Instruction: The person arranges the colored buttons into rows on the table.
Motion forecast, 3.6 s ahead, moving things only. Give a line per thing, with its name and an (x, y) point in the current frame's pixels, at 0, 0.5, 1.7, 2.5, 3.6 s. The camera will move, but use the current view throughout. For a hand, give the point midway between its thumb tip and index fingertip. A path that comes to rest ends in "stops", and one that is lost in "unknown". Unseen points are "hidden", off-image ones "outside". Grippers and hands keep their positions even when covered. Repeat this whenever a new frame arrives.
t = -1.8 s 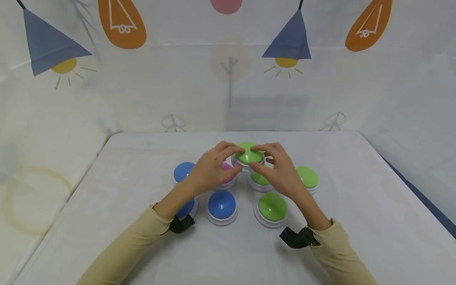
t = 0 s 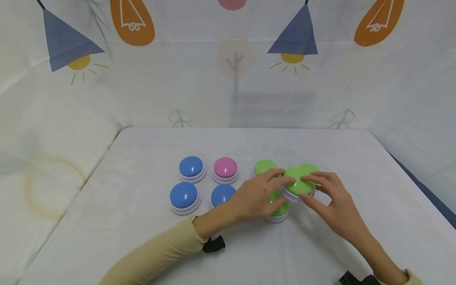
green push button: (299, 184) (321, 199) (321, 209) stops
left hand: (292, 193) (314, 209) (320, 231) (320, 234) (296, 192)
right hand: (306, 192) (330, 207) (329, 215) (329, 214) (320, 178)

